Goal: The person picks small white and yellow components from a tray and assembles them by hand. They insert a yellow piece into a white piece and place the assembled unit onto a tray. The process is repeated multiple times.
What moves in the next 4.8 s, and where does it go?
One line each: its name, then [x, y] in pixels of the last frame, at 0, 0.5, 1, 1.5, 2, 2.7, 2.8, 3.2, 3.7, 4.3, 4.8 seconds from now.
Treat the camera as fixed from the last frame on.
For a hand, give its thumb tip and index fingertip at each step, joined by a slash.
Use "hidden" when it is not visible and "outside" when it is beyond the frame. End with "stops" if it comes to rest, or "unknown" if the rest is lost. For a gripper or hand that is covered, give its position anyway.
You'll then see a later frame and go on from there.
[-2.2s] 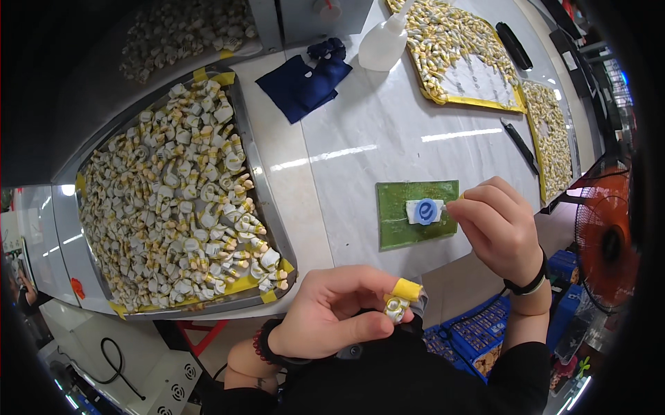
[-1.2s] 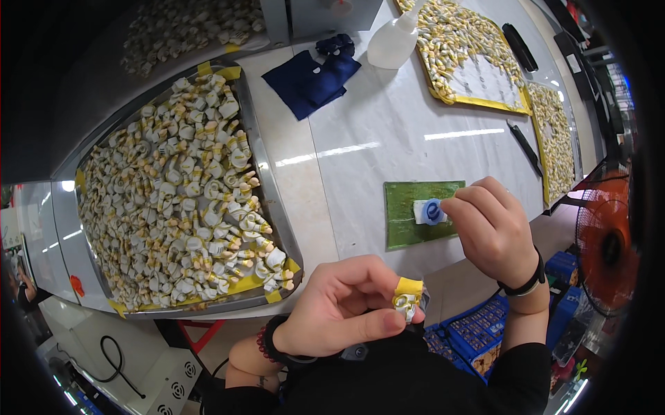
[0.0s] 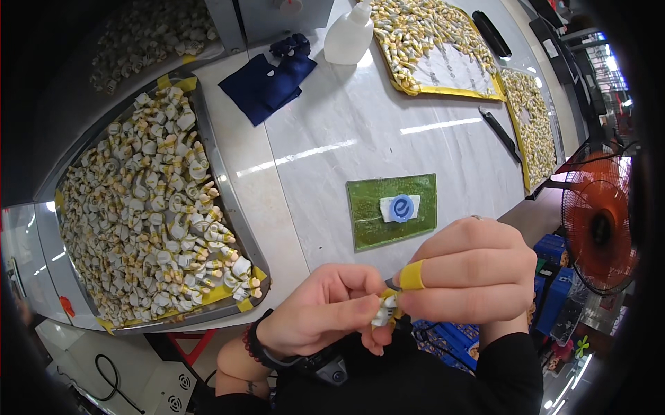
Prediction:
white and yellow figurine torso: [383, 311] [390, 311] [386, 322] [363, 322] [335, 315] [336, 319] [340, 321] [339, 322] [344, 304] [362, 326] [373, 337]
small white and yellow figurine arm: [395, 302] [397, 305] [405, 330] [377, 339] [329, 325] [342, 334] [347, 336] [348, 339] [343, 317] [380, 344] [392, 351]
small white and yellow figurine arm: hidden hidden hidden hidden hidden [441, 206] [418, 214] [403, 209] [430, 279] [393, 323] [387, 326]
left hand: [367, 298]/[380, 308] [377, 312]/[388, 303] [391, 339]/[374, 306] [362, 343]/[363, 295] [329, 326]/[335, 293] [324, 338]/[340, 294] [328, 342]/[345, 295] [329, 347]/[345, 298] [329, 329]/[346, 280] [368, 347]/[360, 310] [381, 340]/[370, 315]
right hand: [411, 299]/[414, 295] [414, 306]/[414, 300] [421, 321]/[420, 335] [555, 239]/[556, 245] [527, 121]/[526, 115] [456, 214]/[453, 202] [448, 225]/[432, 210] [429, 220]/[417, 208] [429, 280]/[444, 274] [398, 330]/[409, 325] [392, 324]/[412, 319]

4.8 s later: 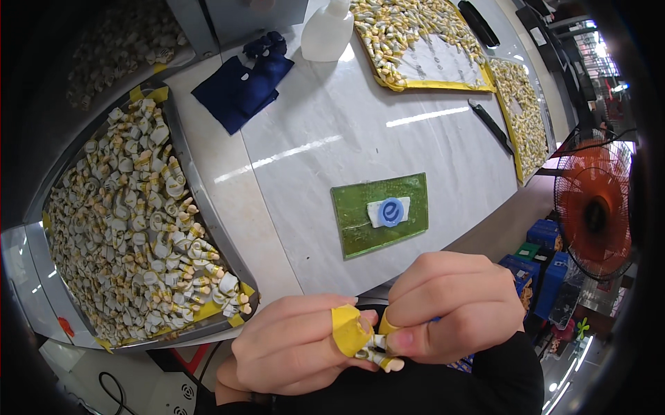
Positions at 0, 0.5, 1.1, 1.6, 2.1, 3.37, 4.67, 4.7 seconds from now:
white and yellow figurine torso: [368, 350] [354, 338] [370, 349] hidden hidden hidden hidden hidden
small white and yellow figurine arm: [389, 363] [369, 355] [392, 350] hidden hidden hidden hidden hidden
white and yellow figurine torso: hidden hidden hidden hidden hidden [336, 319] [380, 319] [380, 320]
small white and yellow figurine arm: hidden hidden hidden hidden hidden [398, 215] [396, 313] [392, 315]
left hand: [377, 351]/[364, 330] [378, 340]/[361, 305] [366, 380]/[344, 330] [105, 312]/[80, 284] [69, 109]/[66, 89] [327, 339]/[351, 295] [362, 309]/[380, 312] [363, 309]/[379, 313]
right hand: [386, 340]/[407, 334] [390, 340]/[396, 332] [394, 346]/[389, 330] [455, 276]/[473, 249] [500, 196]/[511, 187] [428, 224]/[413, 211] [419, 315]/[410, 307] [418, 315]/[407, 306]

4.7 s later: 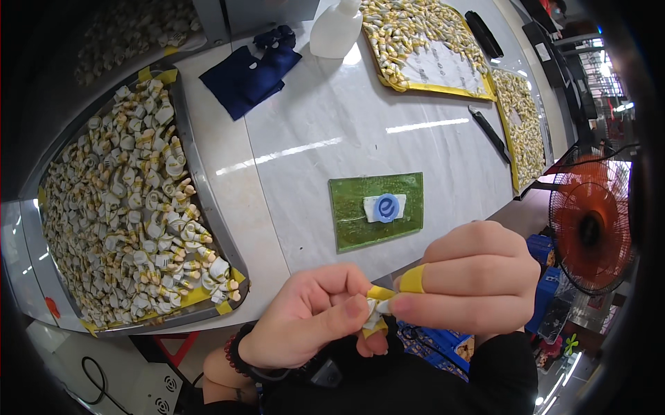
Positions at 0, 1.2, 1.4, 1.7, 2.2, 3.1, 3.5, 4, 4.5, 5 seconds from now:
white and yellow figurine torso: [371, 313] [347, 330] [328, 339] [316, 338] [314, 343] [310, 344] [317, 343] [339, 346] [351, 349] [353, 332]
small white and yellow figurine arm: [383, 307] [364, 347] [333, 355] [321, 355] [323, 361] [328, 364] [345, 355] [366, 356] [373, 359] [374, 350]
small white and yellow figurine arm: hidden hidden hidden hidden hidden [387, 206] [383, 247] [372, 330] [366, 339] [371, 329]
left hand: [354, 301]/[370, 308] [357, 354]/[342, 299] [330, 361]/[338, 312] [317, 358]/[324, 314] [307, 370]/[317, 317] [322, 375]/[325, 322] [352, 380]/[307, 317] [358, 358]/[342, 326] [367, 357]/[357, 328] [372, 334]/[350, 308]
right hand: [410, 309]/[400, 297] [587, 223]/[594, 203] [538, 119]/[537, 110] [514, 128]/[513, 122] [522, 133]/[523, 131] [419, 219]/[407, 205] [421, 257]/[417, 246] [394, 330]/[390, 325] [380, 344]/[380, 336] [378, 334]/[388, 329]

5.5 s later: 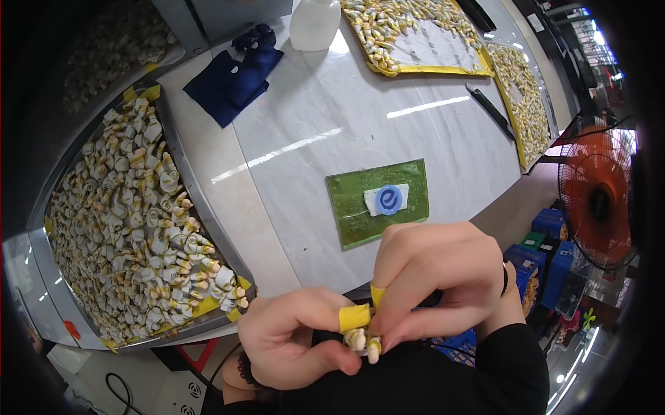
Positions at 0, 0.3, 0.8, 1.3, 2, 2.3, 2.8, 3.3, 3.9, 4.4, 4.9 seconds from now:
white and yellow figurine torso: [356, 340] [367, 341] [368, 341] [370, 335] [362, 354] [363, 351] [369, 350] [379, 350] [376, 349] [385, 348] [399, 348]
small white and yellow figurine arm: [373, 351] [389, 350] [374, 353] [380, 358] [380, 380] [380, 378] [362, 368] [399, 368] [403, 368] [414, 367] [431, 355]
small white and yellow figurine arm: [359, 339] [382, 338] [388, 350] [390, 345] [386, 364] [387, 361] [382, 363] [395, 357] [402, 353] [411, 356] [428, 340]
left hand: [350, 366]/[345, 321] [372, 370]/[354, 332] [384, 351]/[370, 318] [392, 340]/[374, 321] [373, 345]/[361, 344] [362, 344]/[361, 350] [372, 362]/[361, 342] [378, 375]/[349, 331] [391, 367]/[362, 342] [396, 365]/[364, 344] [405, 375]/[382, 344]
right hand: [385, 334]/[379, 323] [389, 333]/[388, 325] [395, 342]/[393, 328] [388, 368]/[393, 323] [380, 375]/[381, 344] [382, 371]/[381, 341] [395, 349]/[390, 338] [392, 359]/[398, 344] [391, 352]/[401, 339] [391, 343]/[406, 343] [404, 334]/[415, 334]

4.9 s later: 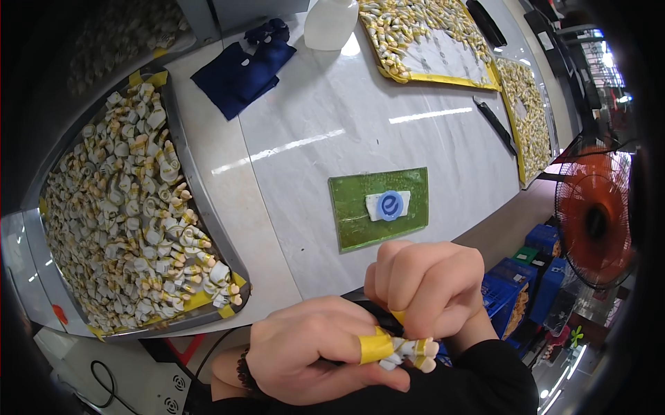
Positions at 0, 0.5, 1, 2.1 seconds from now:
white and yellow figurine torso: [393, 354] [389, 338] [212, 355] hidden
small white and yellow figurine arm: [424, 362] [416, 353] [240, 369] hidden
small white and yellow figurine arm: [422, 348] [419, 338] [239, 357] hidden
translucent plastic glue bottle: [330, 23] [330, 23] [330, 23] [469, 221]
left hand: [397, 381]/[377, 349] [397, 363]/[362, 333] [217, 349]/[189, 350] [54, 144]/[77, 118]
right hand: [399, 341]/[409, 340] [407, 346]/[409, 328] [412, 338]/[421, 326] [453, 244]/[457, 210]

